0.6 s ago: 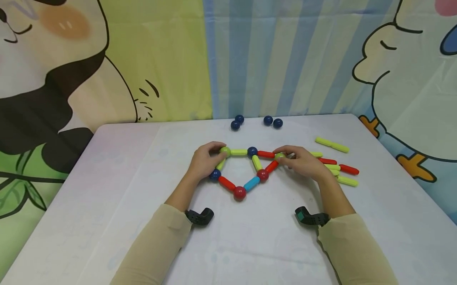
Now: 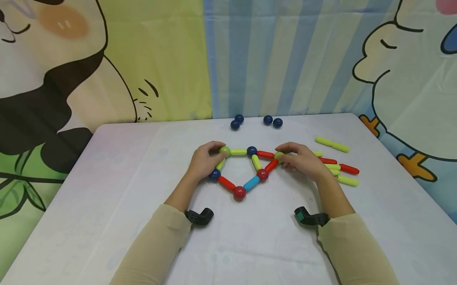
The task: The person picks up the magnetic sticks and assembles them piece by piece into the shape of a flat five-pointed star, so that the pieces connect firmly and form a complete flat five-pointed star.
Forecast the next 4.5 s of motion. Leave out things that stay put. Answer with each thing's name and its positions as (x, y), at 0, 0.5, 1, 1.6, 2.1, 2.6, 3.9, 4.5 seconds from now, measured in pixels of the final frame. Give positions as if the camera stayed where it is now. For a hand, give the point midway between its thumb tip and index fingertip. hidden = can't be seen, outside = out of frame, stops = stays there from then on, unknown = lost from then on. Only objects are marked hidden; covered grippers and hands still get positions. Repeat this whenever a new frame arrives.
magnetic stick-and-ball frame: (240, 169) (244, 171) (248, 177) stops
green magnetic ball: (279, 157) (274, 150) (260, 144) (250, 140) (245, 142) stops
lime green magnetic stick: (318, 154) (318, 154) (318, 154) (318, 154) (318, 154) hidden (287, 155) (276, 160)
left hand: (224, 149) (224, 154) (226, 154) (229, 155) stops
right hand: (276, 154) (276, 151) (266, 162) (263, 160) (261, 158) (291, 147) (282, 155) (270, 161)

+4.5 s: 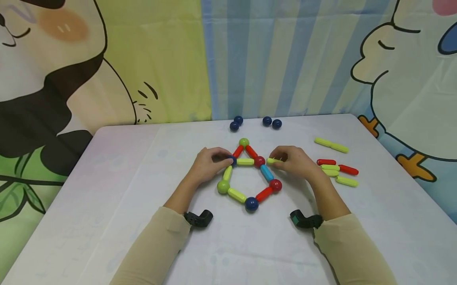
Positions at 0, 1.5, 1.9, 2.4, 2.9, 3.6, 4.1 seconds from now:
red magnetic stick: (326, 162) (326, 162) (320, 159) (312, 145) (299, 153) (288, 177) (285, 178)
right hand: (270, 162) (320, 155) (317, 162) (306, 147) (296, 154) (286, 178) (283, 178)

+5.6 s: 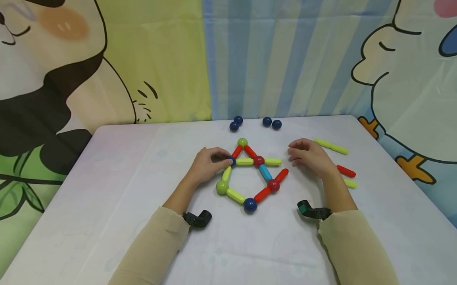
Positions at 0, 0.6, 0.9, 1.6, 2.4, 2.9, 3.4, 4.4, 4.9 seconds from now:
dark blue magnetic ball: (276, 124) (276, 124) (276, 124) (282, 132) (289, 139) (290, 155) (286, 161) (287, 165) (287, 167)
right hand: (287, 149) (284, 127) (279, 124) (279, 131) (287, 136) (287, 152) (285, 159) (286, 161) (283, 173)

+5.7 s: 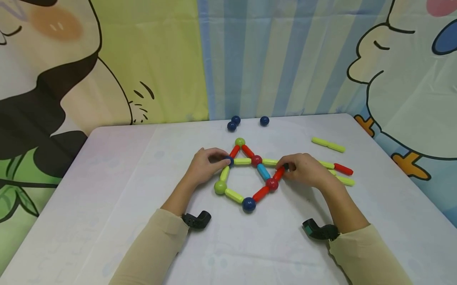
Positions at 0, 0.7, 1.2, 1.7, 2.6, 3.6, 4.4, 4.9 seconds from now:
green magnetic ball: (240, 142) (240, 142) (236, 142) (231, 142) hidden (213, 162) stops
lime green magnetic stick: (271, 162) (271, 162) (269, 159) (266, 155) (251, 151) (244, 151) stops
red magnetic stick: (278, 174) (279, 175) (277, 171) (276, 164) (264, 156) (257, 152) stops
dark blue magnetic ball: (286, 165) (284, 165) (282, 159) (278, 153) (259, 144) (249, 143) stops
lime green magnetic stick: (326, 165) (326, 165) (326, 165) (326, 165) (326, 165) hidden (323, 163) (316, 154)
right hand: (279, 174) (283, 164) (279, 160) (277, 168) (270, 165) (306, 160) (322, 163) (313, 155)

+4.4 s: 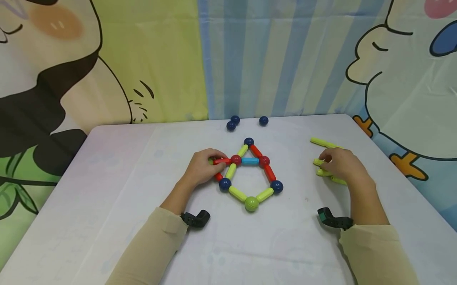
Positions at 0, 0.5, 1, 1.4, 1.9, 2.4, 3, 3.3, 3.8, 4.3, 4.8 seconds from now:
lime green magnetic stick: (321, 163) (315, 154) (291, 158) (281, 162) (279, 162) stops
red magnetic stick: (336, 167) (336, 167) (336, 167) (336, 167) (336, 167) (336, 167) (336, 167) (328, 166) (326, 164) (318, 148) (299, 161)
right hand: (320, 163) (312, 155) (287, 159) (277, 163) (276, 164) (295, 155) (318, 154) (326, 162) (323, 164) (314, 150) (296, 162)

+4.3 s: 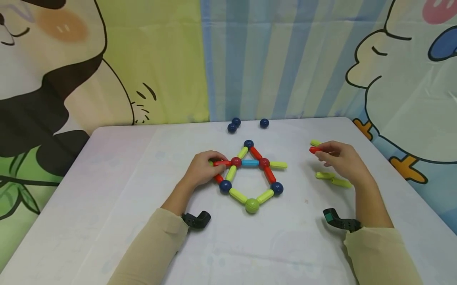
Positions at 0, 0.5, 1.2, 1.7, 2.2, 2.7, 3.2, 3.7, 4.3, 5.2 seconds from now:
red magnetic stick: (318, 150) (300, 163) (289, 180) (285, 176) (286, 175) (286, 175) (286, 175) hidden hidden hidden
right hand: (314, 152) (297, 164) (286, 181) (288, 173) (288, 153) (278, 122) (270, 118) (270, 120) (264, 125) (266, 119)

